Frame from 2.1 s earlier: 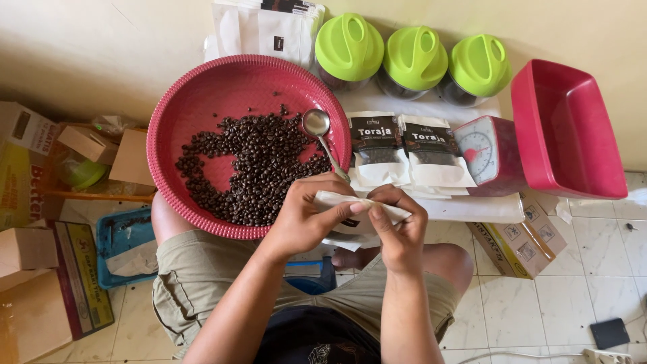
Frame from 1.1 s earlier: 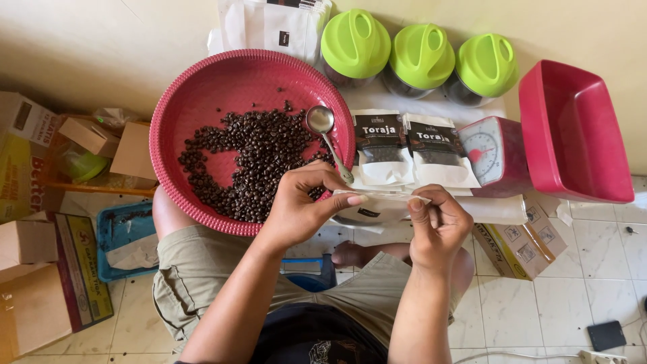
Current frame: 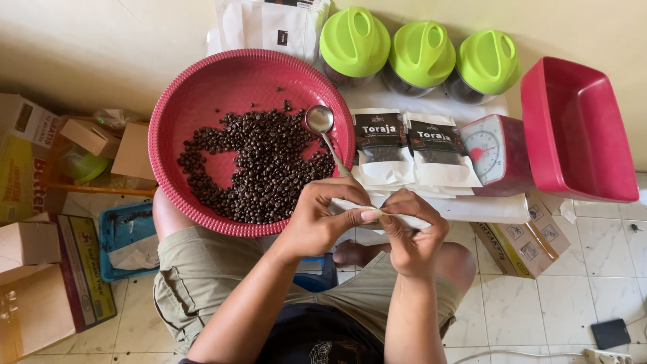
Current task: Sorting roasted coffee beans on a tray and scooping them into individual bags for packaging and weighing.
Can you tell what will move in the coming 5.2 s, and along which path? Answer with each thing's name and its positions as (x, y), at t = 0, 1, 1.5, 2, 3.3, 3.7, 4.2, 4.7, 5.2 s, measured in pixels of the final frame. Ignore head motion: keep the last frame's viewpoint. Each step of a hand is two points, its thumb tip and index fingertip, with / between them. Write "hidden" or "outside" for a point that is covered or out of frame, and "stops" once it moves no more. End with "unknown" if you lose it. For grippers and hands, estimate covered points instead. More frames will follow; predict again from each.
left hand: (377, 213)/(372, 217) (359, 210)/(346, 210) (382, 230)/(374, 223) (372, 220)/(362, 216) (377, 233)/(369, 224) (366, 216)/(351, 212) (361, 214)/(338, 166) (378, 210)/(372, 207) (358, 205)/(349, 204)
right hand: (381, 210)/(381, 213) (421, 209)/(419, 210) (381, 221)/(387, 222) (382, 215)/(391, 217) (370, 221)/(378, 226) (402, 214)/(403, 217) (424, 209)/(415, 209) (371, 208)/(377, 211) (400, 206)/(410, 213)

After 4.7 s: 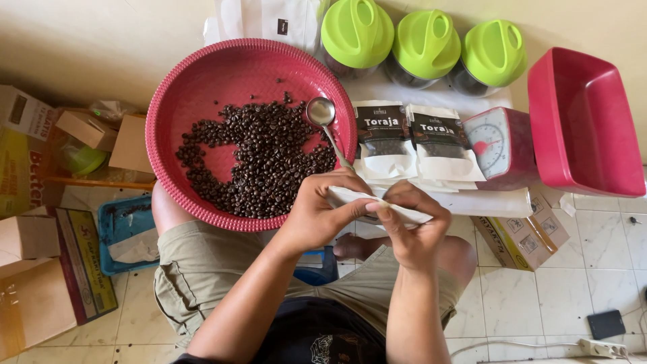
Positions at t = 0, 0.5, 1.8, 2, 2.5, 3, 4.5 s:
white coffee pouch with small black label: (378, 207) (375, 204) (382, 216) (375, 216) (387, 208) (348, 178) (382, 148)
left hand: (381, 206)/(375, 203) (361, 201)/(351, 199) (361, 209)/(357, 187) (375, 208)/(369, 204) (363, 201)/(361, 197) (360, 190)/(351, 169) (368, 192)/(357, 176)
right hand: (374, 204)/(380, 207) (403, 202)/(413, 208) (397, 210)/(396, 209) (384, 208)/(385, 206) (438, 205)/(427, 200) (356, 217)/(363, 203) (367, 192)/(369, 181)

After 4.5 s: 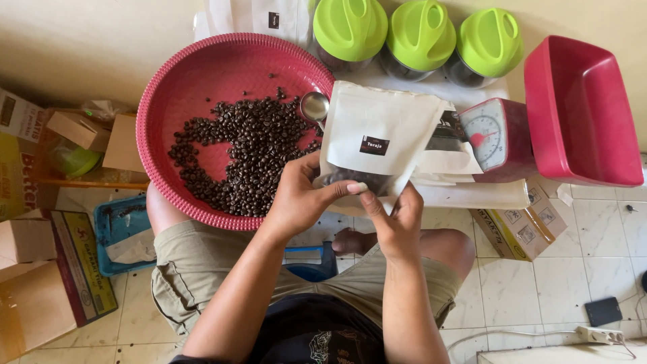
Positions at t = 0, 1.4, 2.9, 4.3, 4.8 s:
white coffee pouch with small black label: (376, 144) (384, 136) (376, 111) stops
metal spoon: (318, 117) (318, 117) (313, 123) (267, 102) (278, 94)
pile of roasted coffee beans: (253, 152) (253, 152) (253, 152) (241, 148) (239, 146)
left hand: (362, 188)/(351, 172) (309, 142)/(309, 126) (220, 149)/(213, 138) (245, 166)/(230, 145) (242, 167)/(232, 149)
right hand: (361, 189)/(363, 178) (407, 160)/(419, 145) (320, 174)/(324, 159) (301, 137)/(291, 128) (317, 136)/(303, 122)

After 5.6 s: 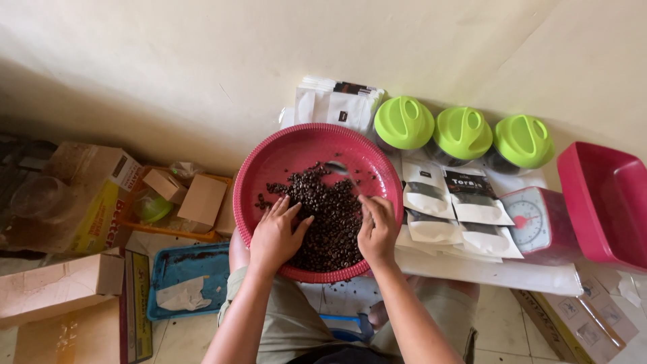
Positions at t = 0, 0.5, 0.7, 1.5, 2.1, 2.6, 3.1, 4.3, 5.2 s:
metal spoon: (350, 178) (358, 179) (349, 178) (346, 179) (350, 179) (362, 175) (359, 174) (361, 175) (341, 212)
right hand: (367, 207)/(359, 197) (370, 202)/(362, 192) (362, 200)/(355, 193) (359, 201)/(353, 195) (367, 202)/(357, 194) (376, 199)/(370, 187) (370, 199)/(363, 184) (372, 199)/(365, 189) (364, 208)/(354, 220)

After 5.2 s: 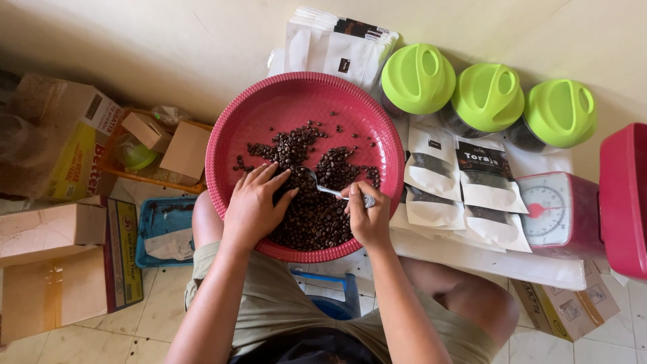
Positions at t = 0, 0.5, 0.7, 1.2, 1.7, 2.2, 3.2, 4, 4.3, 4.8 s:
metal spoon: (328, 190) (326, 190) (326, 191) (330, 186) (333, 181) (333, 181) (331, 183) (332, 181) (336, 174) (333, 179)
left hand: (295, 193)/(289, 172) (299, 196)/(294, 172) (301, 206)/(299, 175) (288, 190)/(285, 161) stops
right hand: (355, 187)/(343, 200) (345, 191)/(342, 191) (344, 190)/(340, 193) (353, 187)/(348, 188) (357, 186)/(353, 187) (357, 187)/(352, 190) (353, 189)/(349, 191) (357, 189)/(353, 191) stops

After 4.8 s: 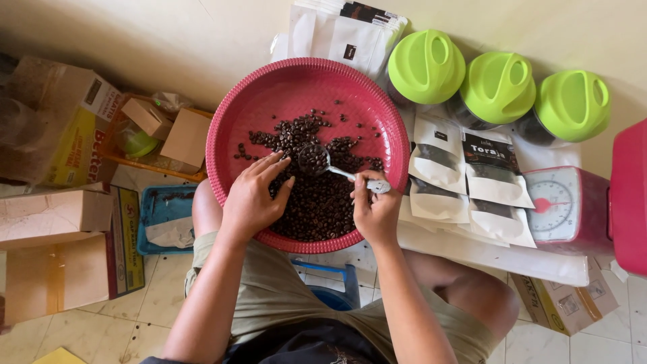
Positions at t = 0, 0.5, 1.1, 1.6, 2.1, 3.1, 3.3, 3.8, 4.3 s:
metal spoon: (336, 170) (340, 163) (340, 163) (341, 165) (342, 165) (345, 164) stops
right hand: (363, 180)/(358, 182) (367, 176)/(362, 177) (366, 176)/(362, 178) (370, 175)/(365, 177) (371, 176)/(367, 177) stops

